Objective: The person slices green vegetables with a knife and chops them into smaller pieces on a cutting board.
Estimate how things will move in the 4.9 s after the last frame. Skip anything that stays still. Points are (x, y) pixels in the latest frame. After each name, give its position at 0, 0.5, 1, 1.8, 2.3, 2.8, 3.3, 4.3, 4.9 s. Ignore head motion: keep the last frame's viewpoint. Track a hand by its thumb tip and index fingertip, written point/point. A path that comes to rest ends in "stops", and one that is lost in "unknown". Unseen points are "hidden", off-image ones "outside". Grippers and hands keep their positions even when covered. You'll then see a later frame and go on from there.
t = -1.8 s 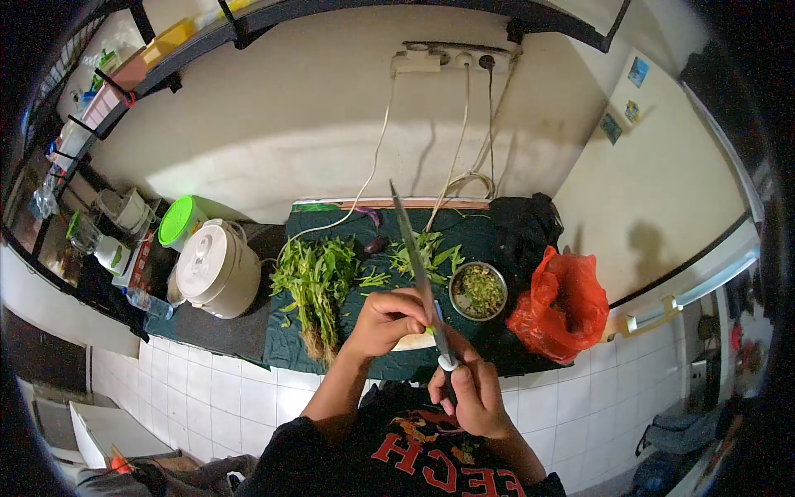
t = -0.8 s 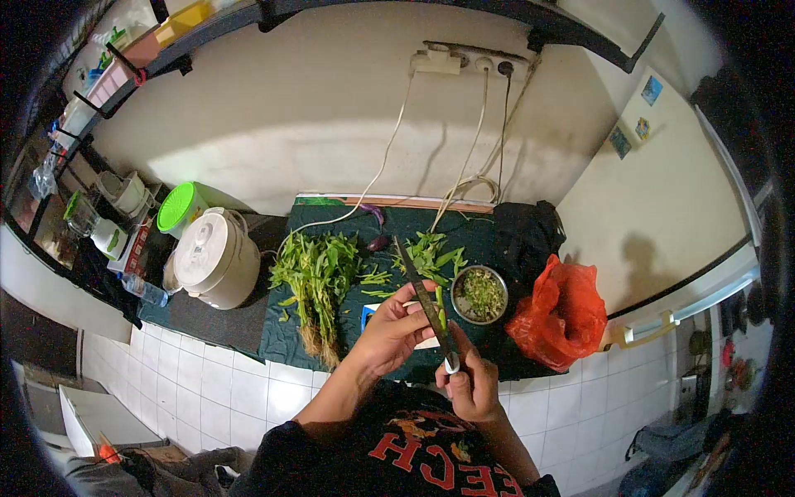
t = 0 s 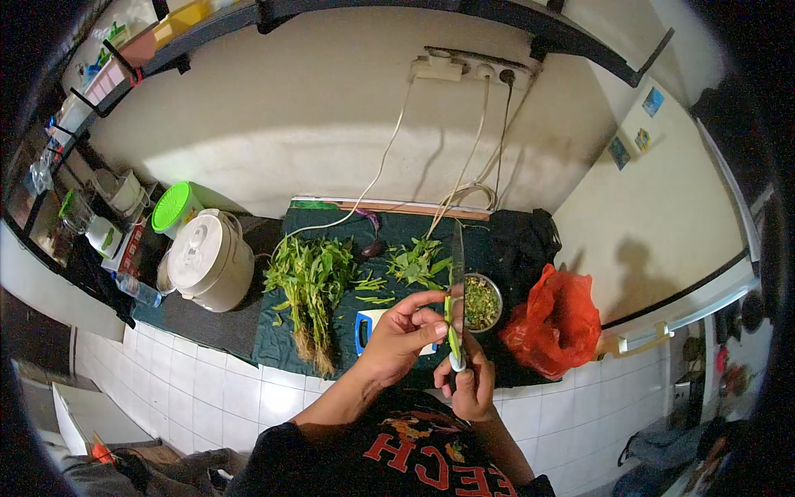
kitchen knife with black handle: (457, 308) (466, 293) (458, 288) (448, 267) (427, 264) (411, 299) (398, 315) (445, 282) (450, 295)
short green vegetable stem: (451, 326) (454, 322) (444, 319) (436, 316) (422, 317) (386, 307) (376, 315) (405, 315) (417, 308)
left hand: (442, 328)/(442, 295) (445, 317)/(446, 288) (432, 305)/(438, 291) (424, 297)/(431, 288) (417, 299)/(421, 296) (365, 300)/(367, 301) (358, 311)/(360, 313) (392, 304)/(390, 301) (412, 301)/(402, 276)
right hand: (468, 370)/(454, 325) (473, 355)/(460, 322) (462, 339)/(446, 313) (451, 322)/(432, 298) (434, 319)/(427, 314) (422, 301)/(416, 318) (408, 316)/(394, 337) (419, 327)/(435, 303) (472, 337)/(436, 322)

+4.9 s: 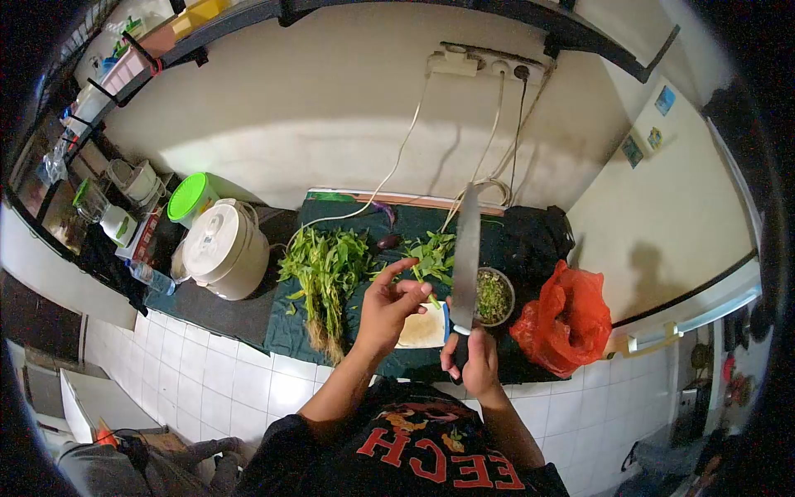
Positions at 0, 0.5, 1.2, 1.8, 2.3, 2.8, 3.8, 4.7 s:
kitchen knife with black handle: (463, 283) (447, 292) (442, 292) (441, 285) (439, 278) (432, 277) (427, 268) (427, 266)
left hand: (426, 288)/(417, 264) (430, 295)/(422, 270) (431, 296)/(422, 270) (430, 297)/(423, 269) (420, 281)/(420, 265) (419, 281)/(420, 265) (411, 277)/(420, 272) (413, 275)/(422, 275)
right hand: (483, 324)/(448, 310) (462, 342)/(439, 314) (451, 341)/(440, 309) (443, 334)/(437, 301) (451, 324)/(429, 309) (443, 319)/(429, 290) (436, 314)/(423, 295) (441, 310)/(423, 316)

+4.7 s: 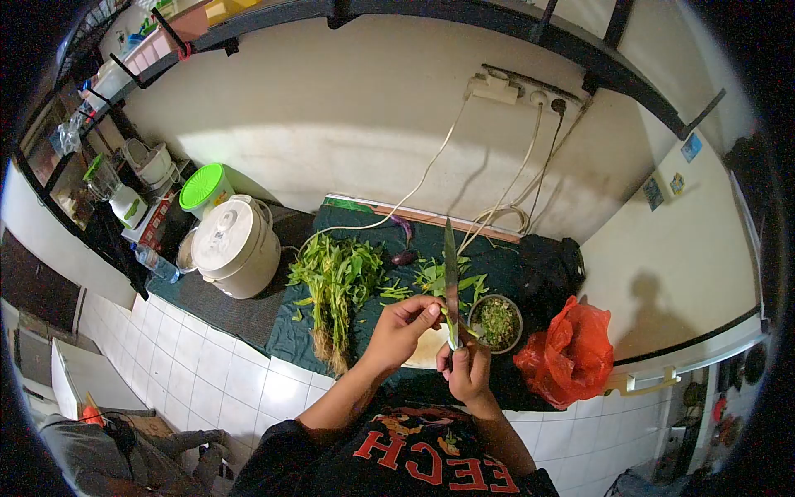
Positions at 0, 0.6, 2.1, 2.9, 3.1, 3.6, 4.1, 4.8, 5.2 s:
kitchen knife with black handle: (452, 301) (449, 298) (430, 343) (460, 359) (461, 360) (469, 374) (448, 384) (447, 374) (445, 375)
short green vegetable stem: (448, 323) (444, 317) (425, 360) (402, 336) (404, 337) (411, 332) (429, 331) (436, 330) (431, 341)
left hand: (437, 308)/(445, 307) (438, 311)/(443, 305) (424, 360)/(428, 362) (405, 338)/(397, 334) (407, 338)/(400, 337) (393, 358)/(406, 348) (423, 341)/(432, 328) (427, 340)/(438, 327) (419, 352)/(432, 341)
right hand: (463, 347)/(441, 348) (458, 346)/(444, 318) (442, 372)/(420, 387) (464, 379)/(452, 389) (464, 380)/(454, 389) (469, 391)/(463, 386) (443, 422)/(458, 404) (441, 408)/(448, 405) (440, 405)/(445, 405)

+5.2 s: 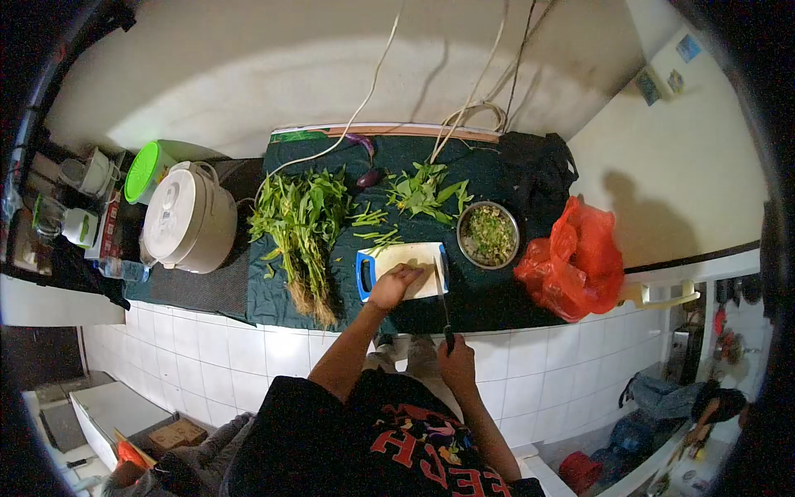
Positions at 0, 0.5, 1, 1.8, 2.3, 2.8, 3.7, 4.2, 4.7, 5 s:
kitchen knife with black handle: (443, 306) (435, 287) (436, 288) (435, 293) (432, 292) (431, 288) (428, 278) (426, 272) stops
right hand: (444, 343)/(450, 340) (431, 329)/(443, 325) (434, 320)/(444, 325) (434, 329)/(446, 333) (431, 327)/(443, 330) (429, 329)/(441, 328) (426, 314)/(437, 318) (424, 304)/(435, 303) stops

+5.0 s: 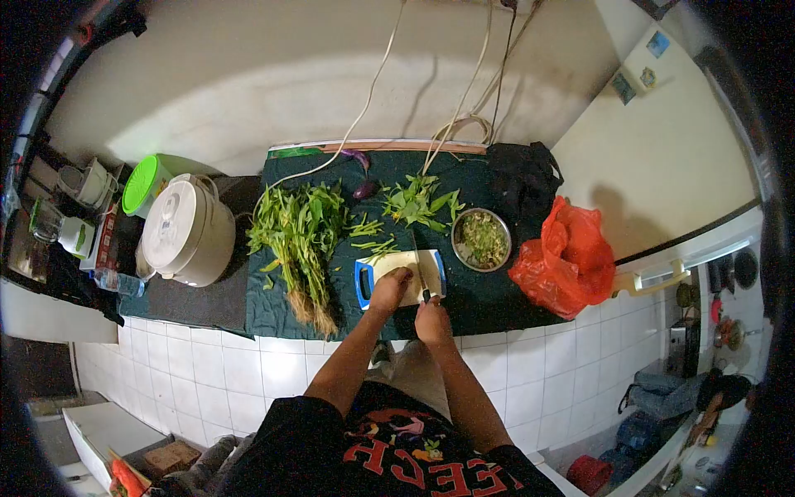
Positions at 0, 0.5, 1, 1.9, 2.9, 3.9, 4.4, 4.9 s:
kitchen knife with black handle: (420, 271) (419, 272) (416, 279) (413, 275) (412, 274) (409, 272) (406, 276) (404, 280)
short green vegetable stem: (411, 276) (410, 278) (409, 280) (399, 280) stops
left hand: (407, 281)/(410, 275) (406, 288)/(410, 283) (400, 290)/(409, 281) (398, 283)/(397, 273) (396, 285)/(372, 246) stops
right hand: (422, 302)/(433, 303) (416, 305)/(425, 302) (411, 311)/(422, 310) (412, 307)/(424, 307) (408, 307)/(420, 304) (405, 302)/(416, 302) (405, 307)/(417, 305) (401, 311)/(413, 311)

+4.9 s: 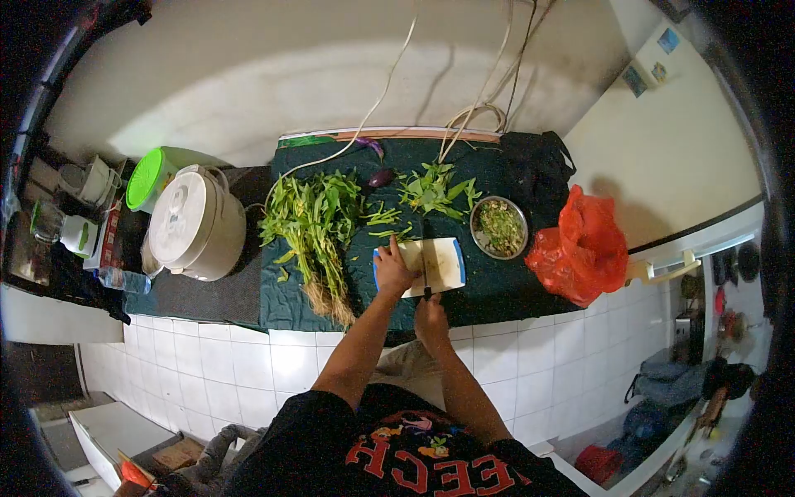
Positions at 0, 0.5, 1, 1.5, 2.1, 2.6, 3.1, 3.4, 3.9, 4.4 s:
kitchen knife with black handle: (425, 268) (424, 267) (424, 265) (432, 285) (448, 282) (446, 280) (445, 276) (443, 264) stops
left hand: (417, 273)/(390, 235) (416, 271)/(391, 236) (413, 269)/(391, 239) (396, 251)/(400, 244) (398, 257)/(400, 252) (426, 269)/(428, 266) (421, 276)/(426, 269) stops
right hand: (423, 300)/(434, 300) (420, 299)/(429, 298) (421, 296)/(431, 296) (440, 322)/(451, 322) (446, 316)/(457, 315) (443, 311)/(454, 314) (444, 306)/(454, 309) (442, 296)/(453, 295) (437, 295)/(448, 294) (437, 288)/(448, 287)

